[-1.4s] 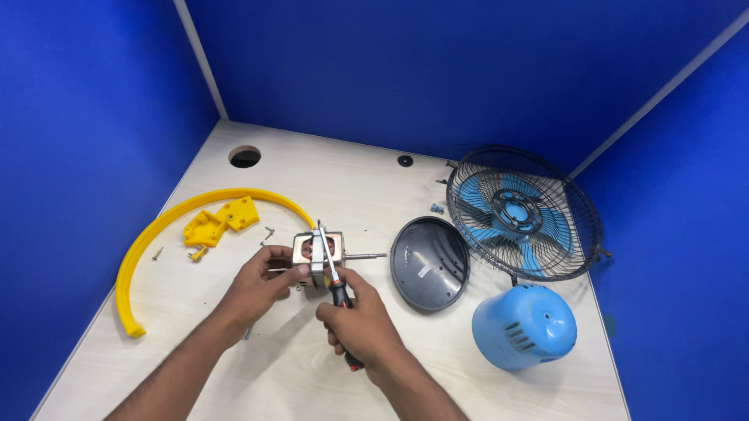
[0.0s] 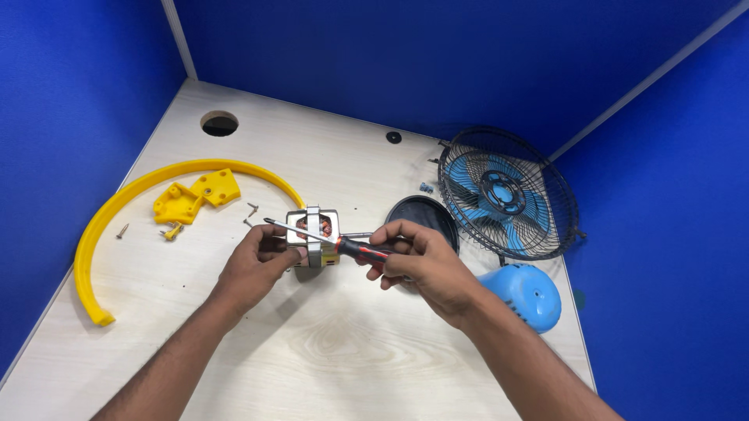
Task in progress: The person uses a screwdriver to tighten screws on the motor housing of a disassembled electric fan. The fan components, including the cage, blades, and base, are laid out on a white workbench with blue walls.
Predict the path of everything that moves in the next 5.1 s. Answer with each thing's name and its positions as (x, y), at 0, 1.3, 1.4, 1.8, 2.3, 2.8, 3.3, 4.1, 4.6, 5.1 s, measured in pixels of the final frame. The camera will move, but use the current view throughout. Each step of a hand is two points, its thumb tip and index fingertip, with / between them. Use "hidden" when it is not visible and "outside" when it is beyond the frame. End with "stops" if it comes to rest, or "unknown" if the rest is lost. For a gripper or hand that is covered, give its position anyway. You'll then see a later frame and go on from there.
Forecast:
red and black screwdriver: (343, 244) (383, 259) (381, 258) (372, 257) (391, 262) (405, 262) (399, 266) (401, 259) stops
metal fan motor: (312, 237) (323, 228) stops
left hand: (303, 253)/(285, 236) (307, 246)/(299, 233) (304, 245)/(300, 231) (313, 243)/(300, 230) (312, 247)/(303, 225) (311, 243)/(302, 222) (311, 240)/(304, 221) (310, 242)/(306, 220) stops
right hand: (385, 269)/(373, 246) (431, 269)/(429, 253) (429, 266)/(430, 249) (425, 241)/(426, 230) (440, 254)/(450, 254) (454, 265)/(462, 266) (447, 269)/(452, 268) (447, 266)/(455, 257) (446, 253)/(450, 258) (446, 254)/(450, 259)

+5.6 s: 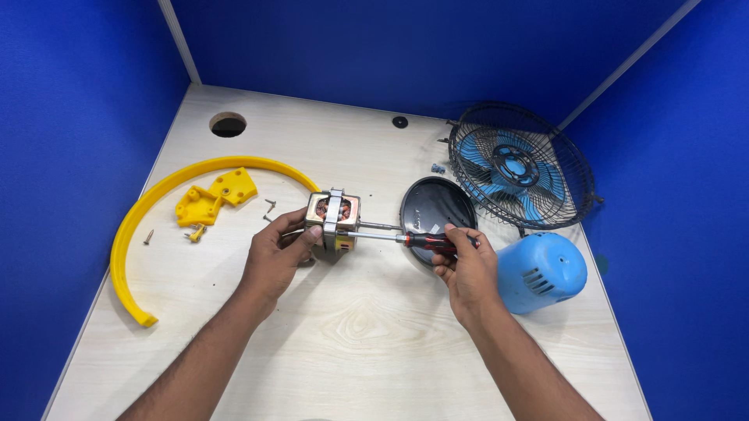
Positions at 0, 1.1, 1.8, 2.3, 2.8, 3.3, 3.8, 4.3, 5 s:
left hand: (318, 231)/(312, 213) (320, 232)/(311, 214) (320, 231)/(312, 212) (320, 234)/(312, 215) (315, 228)/(310, 211) (317, 228)/(309, 210) (316, 228)/(310, 211) (316, 235)/(306, 231) (314, 226)/(310, 227)
right hand: (449, 227)/(454, 231) (451, 218)/(463, 208) (451, 218)/(464, 206) (451, 225)/(466, 204) (449, 220)/(459, 205) (444, 225)/(453, 226) (440, 233)/(456, 220) (441, 238)/(458, 224) (443, 240)/(457, 223)

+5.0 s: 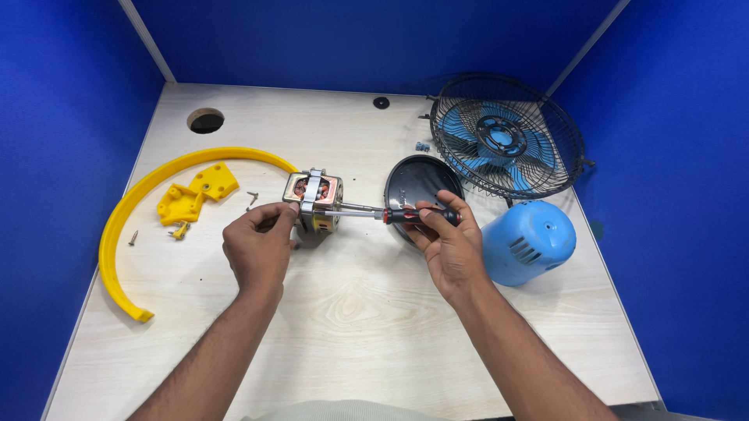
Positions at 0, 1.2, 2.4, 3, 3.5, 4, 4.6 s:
red and black screwdriver: (386, 215) (399, 210) (397, 201) (398, 202) (397, 205) (395, 202) (395, 198)
metal fan motor: (312, 201) (321, 188) (318, 190) stops
left hand: (293, 210)/(290, 211) (306, 199)/(298, 178) (306, 202)/(292, 178) (308, 206)/(296, 178) (308, 212)/(296, 179) (310, 212)/(297, 180) (301, 196)/(295, 184)
right hand: (425, 214)/(439, 195) (434, 209)/(452, 202) (434, 195)/(450, 183) (436, 195)/(451, 183) (435, 200)/(451, 187) (434, 194)/(450, 183) (433, 190)/(448, 176)

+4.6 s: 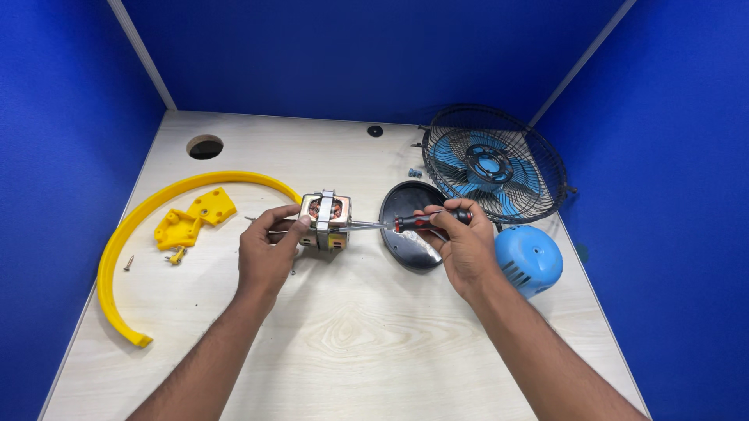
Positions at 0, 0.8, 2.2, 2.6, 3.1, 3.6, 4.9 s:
left hand: (308, 222)/(301, 211) (309, 232)/(299, 231) stops
right hand: (434, 215)/(448, 202) (433, 214)/(446, 200) (438, 225)/(452, 212) (437, 228)/(451, 217) (436, 217)/(449, 206) (434, 219)/(446, 206) (448, 201)/(446, 207)

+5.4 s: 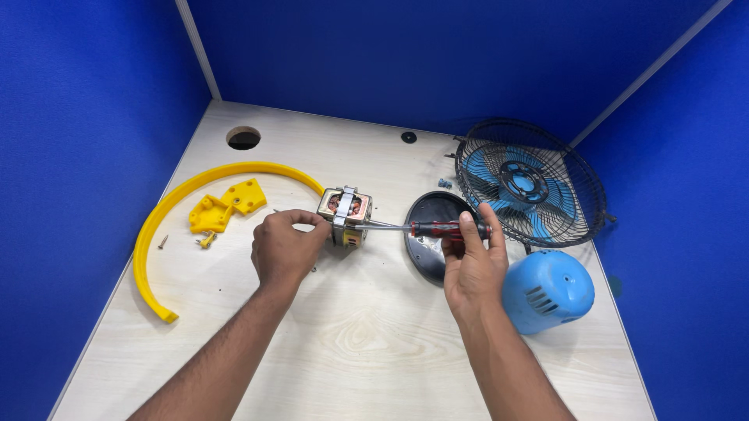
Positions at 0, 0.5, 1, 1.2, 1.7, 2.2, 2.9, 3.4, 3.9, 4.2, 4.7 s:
red and black screwdriver: (415, 229) (415, 229) (415, 231) (414, 232) (415, 231) (414, 232) (412, 231) (418, 232) (429, 231) (447, 198) (403, 211)
left hand: (323, 227)/(319, 226) (325, 227)/(321, 226) (313, 225)/(311, 225) (304, 234)/(298, 237) (305, 254)/(302, 248) (314, 247)/(305, 228) (327, 232)/(324, 218) (308, 216)/(304, 206) (323, 233)/(325, 225) (326, 231)/(325, 220) (325, 234)/(328, 226)
right hand: (465, 218)/(483, 204) (459, 217)/(475, 205) (456, 227)/(468, 217) (455, 230)/(469, 218) (457, 229)/(470, 220) (457, 229)/(469, 219) (456, 228)/(467, 221) (464, 227)/(474, 221) (481, 226)/(482, 228) (452, 222)/(449, 220) (356, 234)/(380, 231)

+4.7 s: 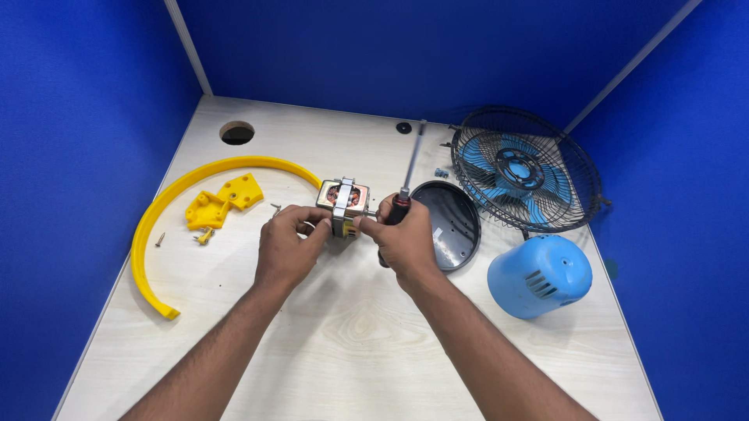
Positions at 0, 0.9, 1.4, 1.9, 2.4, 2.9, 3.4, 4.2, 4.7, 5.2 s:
red and black screwdriver: (403, 199) (348, 215) (357, 216) (365, 216) (376, 223) (360, 209) (350, 226) (343, 219) (353, 218) (353, 216)
left hand: (326, 224)/(328, 217) (326, 225)/(328, 219) (328, 228)/(331, 220) (318, 228)/(321, 222) (314, 228)/(318, 220) (330, 229)/(333, 219) (330, 230)/(333, 219) (318, 264)/(315, 250) (307, 249)/(303, 247) (296, 253)/(299, 239)
right hand: (356, 224)/(381, 219) (353, 223)/(352, 215) (357, 223)/(356, 213) (362, 223)/(364, 217) (369, 232)/(373, 230) (360, 220)/(360, 207) (353, 245)/(352, 233) (354, 222)/(337, 196) (367, 228)/(349, 211) (365, 229)/(349, 212)

